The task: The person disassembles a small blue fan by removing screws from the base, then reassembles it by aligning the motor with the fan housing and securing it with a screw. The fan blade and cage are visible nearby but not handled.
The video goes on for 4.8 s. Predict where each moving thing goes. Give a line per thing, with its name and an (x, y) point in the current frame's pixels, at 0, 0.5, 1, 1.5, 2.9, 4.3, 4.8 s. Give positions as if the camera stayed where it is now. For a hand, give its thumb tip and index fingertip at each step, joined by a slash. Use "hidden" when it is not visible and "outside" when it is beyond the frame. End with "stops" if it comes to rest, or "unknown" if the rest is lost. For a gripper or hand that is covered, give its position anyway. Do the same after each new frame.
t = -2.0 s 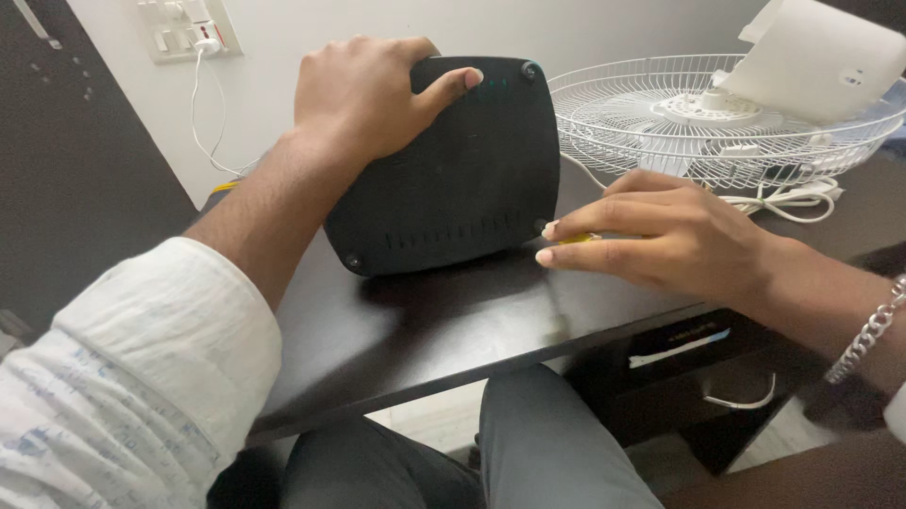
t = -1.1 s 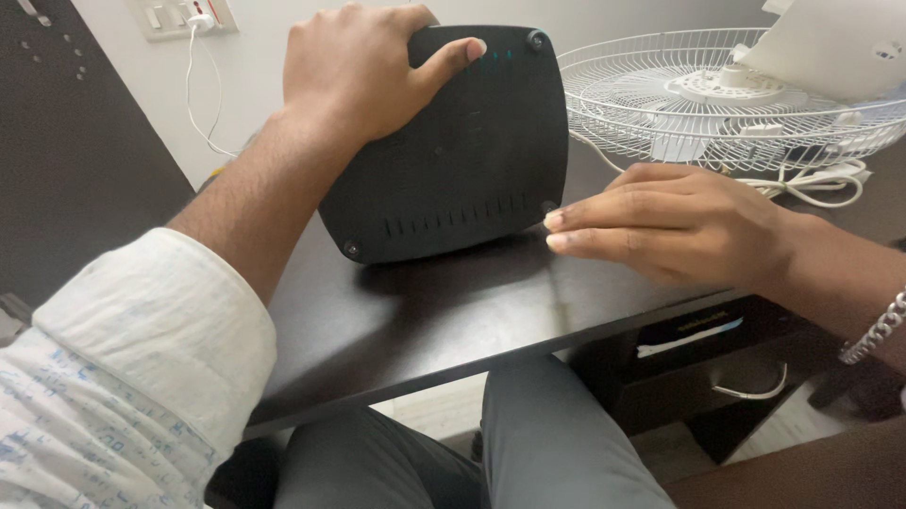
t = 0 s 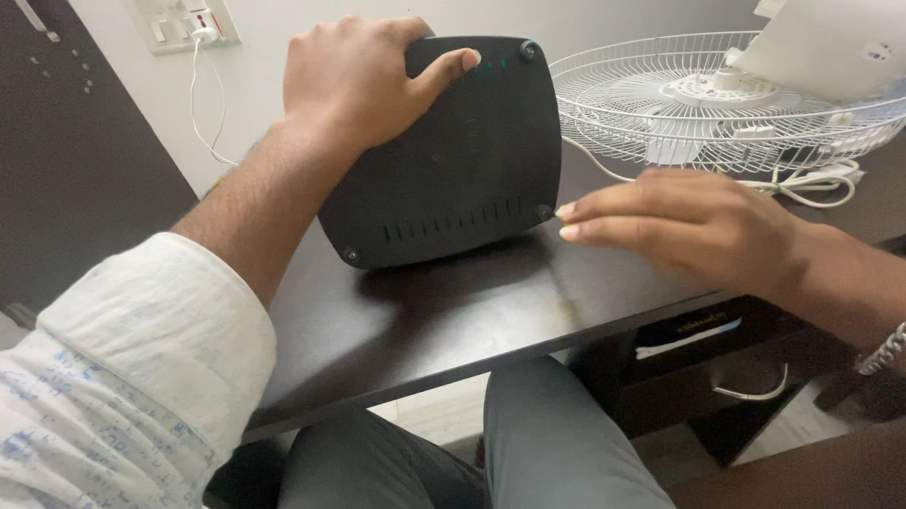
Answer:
yellow screwdriver: (563, 215) (569, 217) (562, 212) (569, 219) (565, 216) (568, 245) (566, 259)
right hand: (608, 236)/(573, 234) (617, 245)/(583, 238) (601, 233)/(583, 223) (592, 245)/(568, 221) (601, 232)/(586, 228) (567, 264)/(568, 252) (567, 256)/(545, 248)

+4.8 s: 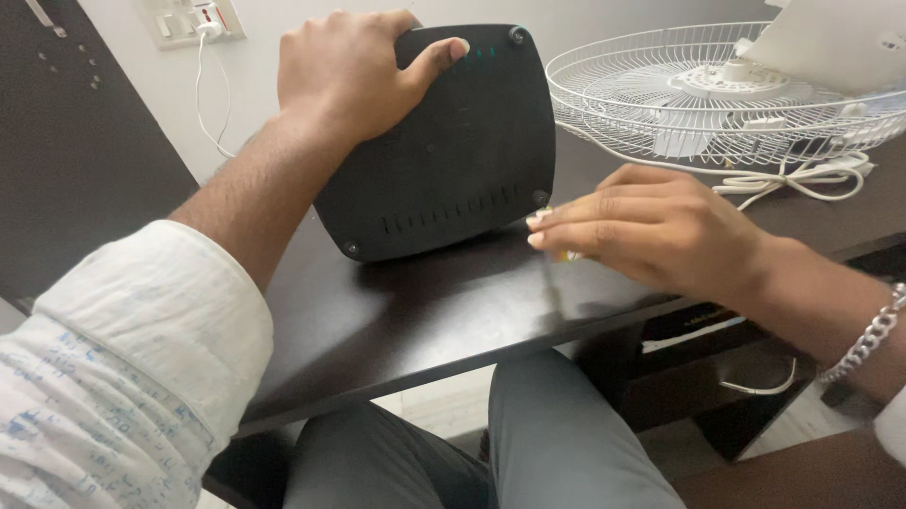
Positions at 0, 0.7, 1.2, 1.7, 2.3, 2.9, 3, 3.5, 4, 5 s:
blue fan base with black bottom: (436, 146) (436, 147) (434, 146) (436, 147) (433, 153) (422, 155) (425, 155) (424, 159) (419, 157) (374, 161)
yellow screwdriver: (565, 254) (582, 245) (566, 200) (564, 208) (589, 207) (574, 207) (579, 210) (578, 194) (569, 194) (739, 124)
bundled white power cord: (793, 180) (793, 180) (793, 180) (793, 180) (793, 180) (793, 180) (793, 180) (793, 180) (793, 180) (703, 212)
left hand: (460, 56)/(408, 44) (460, 57)/(412, 43) (458, 59)/(407, 51) (460, 55)/(410, 45) (466, 69)/(407, 38) (439, 109)/(415, 31) (437, 107)/(413, 36) (443, 112)/(413, 38) (432, 110)/(408, 38) (361, 148)/(390, 68)
right hand: (566, 251)/(543, 244) (617, 273)/(588, 269) (594, 222)/(584, 197) (587, 236)/(586, 214) (601, 218)/(599, 204) (578, 208)/(579, 241) (590, 202)/(573, 231) (590, 202)/(622, 212) (578, 191)/(577, 225) (704, 191)/(734, 171)

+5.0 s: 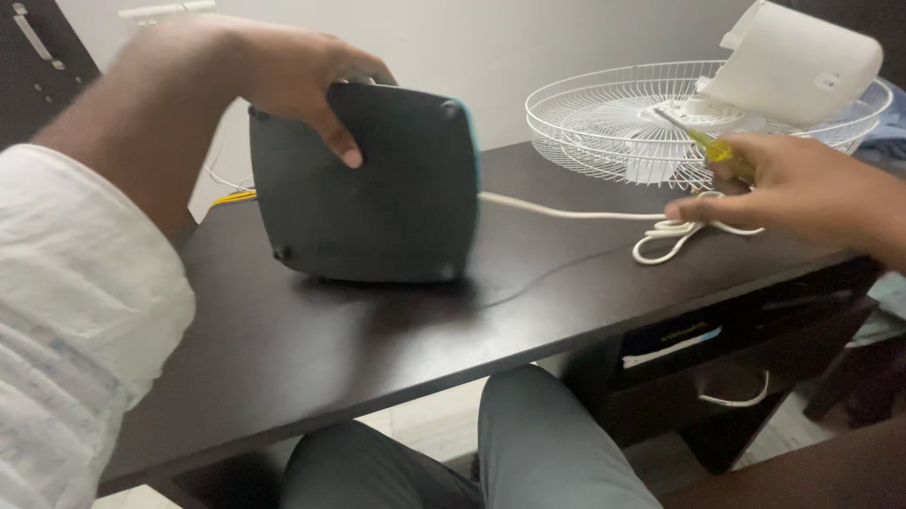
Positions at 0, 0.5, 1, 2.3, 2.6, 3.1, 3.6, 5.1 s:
blue fan base with black bottom: (365, 184) (362, 181) (333, 189) (244, 193) (244, 193) (244, 193) (245, 196) (188, 188)
yellow screwdriver: (715, 148) (652, 217) (483, 267) (444, 167) (427, 173) (442, 172) (442, 159) (539, 144)
fan motor with white bracket: hidden hidden (389, 164) (399, 183) (396, 185) (422, 185) (477, 217) (549, 221)
bundled white power cord: (682, 232) (601, 268) (424, 281) (374, 319) (384, 340) (253, 508) stops
left hand: (353, 171)/(382, 96) (319, 154)/(356, 89) (270, 102)/(293, 89) (312, 283)/(329, 226) (328, 371)/(391, 320) (157, 247)/(150, 210) (200, 209)/(142, 145) (456, 278)/(443, 214)
right hand: (684, 212)/(712, 193) (634, 271)/(644, 252) (468, 297)/(466, 270) (446, 231)/(444, 180) (432, 211)/(440, 188) (449, 202)/(466, 193) (457, 194)/(478, 183) (517, 184)/(565, 167)

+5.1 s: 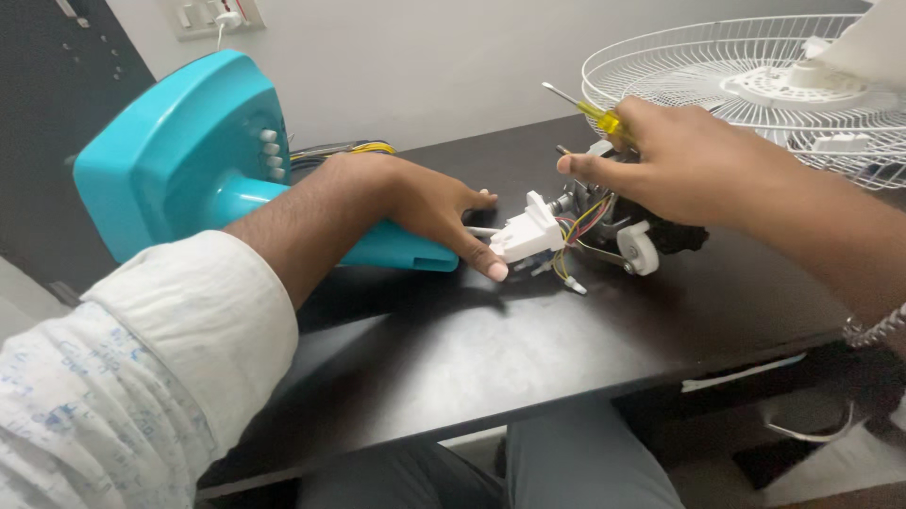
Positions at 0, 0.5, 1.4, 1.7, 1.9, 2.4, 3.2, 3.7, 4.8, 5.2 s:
blue fan base with black bottom: (205, 177) (200, 172) (215, 172) (201, 172) (198, 172) (232, 178) stops
yellow screwdriver: (604, 120) (604, 126) (676, 124) (654, 118) (629, 104) (657, 113) (807, 117) (787, 149) (734, 203) (740, 239)
fan motor with white bracket: (612, 215) (613, 221) (625, 196) (608, 187) (593, 175) (605, 188) (609, 184) (540, 110) (622, 186) (622, 186)
left hand: (499, 279)/(485, 198) (472, 292)/(438, 222) (433, 307)/(461, 200) (418, 303)/(451, 203) (424, 300)/(449, 206) (466, 274)/(460, 167) (627, 225)/(597, 113) (569, 85)/(523, 57) (600, 192)/(577, 91) (421, 234)/(400, 170)
right hand: (575, 169)/(633, 147) (570, 171)/(627, 151) (618, 222)/(699, 161) (591, 201)/(653, 143) (572, 189)/(627, 129) (588, 205)/(652, 129) (708, 137)/(710, 156) (687, 184)/(717, 188) (709, 218)/(688, 192) (686, 174)/(717, 145)

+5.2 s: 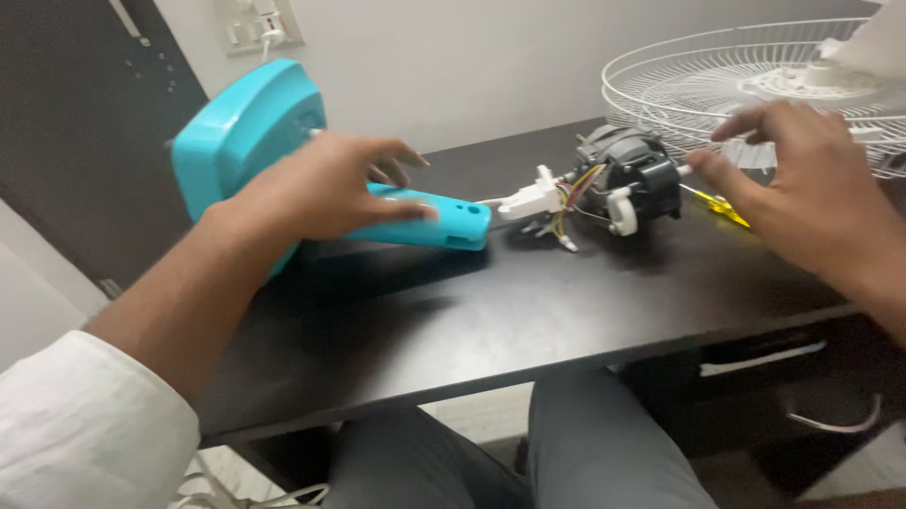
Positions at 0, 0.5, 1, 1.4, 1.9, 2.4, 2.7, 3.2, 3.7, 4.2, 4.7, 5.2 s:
blue fan base with black bottom: (269, 153) (262, 191) (242, 185) (256, 175) (242, 176) (238, 177) (227, 180) (214, 190) (214, 186) stops
fan motor with white bracket: (623, 180) (615, 200) (621, 205) (613, 207) (604, 205) (622, 209) (615, 211) (600, 221) (606, 214) stops
left hand: (431, 223)/(413, 164) (443, 268)/(441, 195) (442, 245)/(445, 172) (453, 233)/(466, 152) (438, 232)/(458, 151) (432, 237)/(453, 157) (436, 224)/(452, 146) (437, 207)/(447, 128) (443, 208)/(451, 131) (445, 209)/(454, 134) (447, 207)/(454, 132) (450, 200)/(449, 118)
right hand: (686, 170)/(717, 142) (572, 221)/(561, 156) (565, 228)/(566, 149) (555, 226)/(568, 144) (549, 230)/(562, 139) (567, 212)/(553, 151) (523, 200)/(515, 149) (487, 175)/(504, 157) (487, 168)/(505, 152) (485, 171)/(498, 160) (495, 148)/(520, 159) (500, 134)/(503, 143)

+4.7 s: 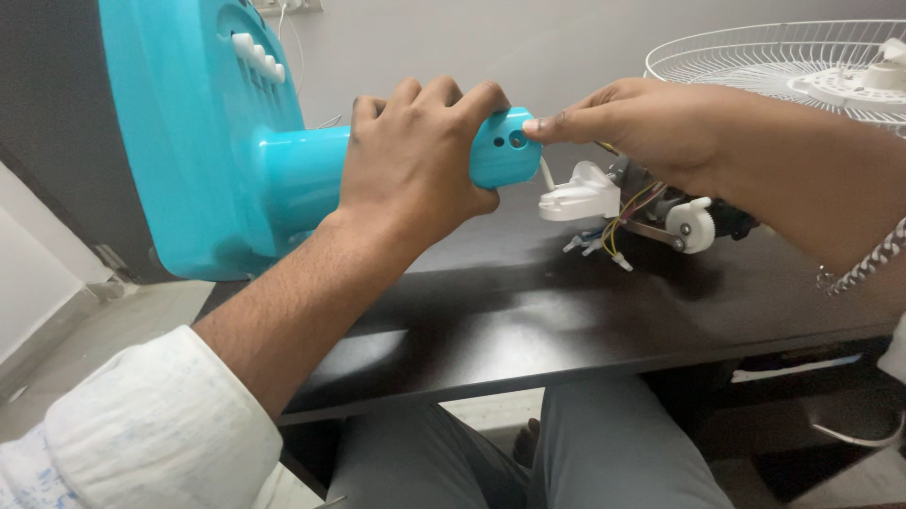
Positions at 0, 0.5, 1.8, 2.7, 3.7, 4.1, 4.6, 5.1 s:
left hand: (480, 193)/(495, 113) (484, 186)/(492, 98) (486, 182)/(496, 87) (471, 219)/(494, 125) (490, 217)/(523, 121) stops
right hand: (537, 133)/(557, 148) (544, 118)/(540, 130) (557, 114)/(548, 132) (554, 150)/(559, 142) (544, 147)/(557, 159) (548, 148)/(552, 162) (553, 142)/(554, 156) (550, 139)/(565, 170)

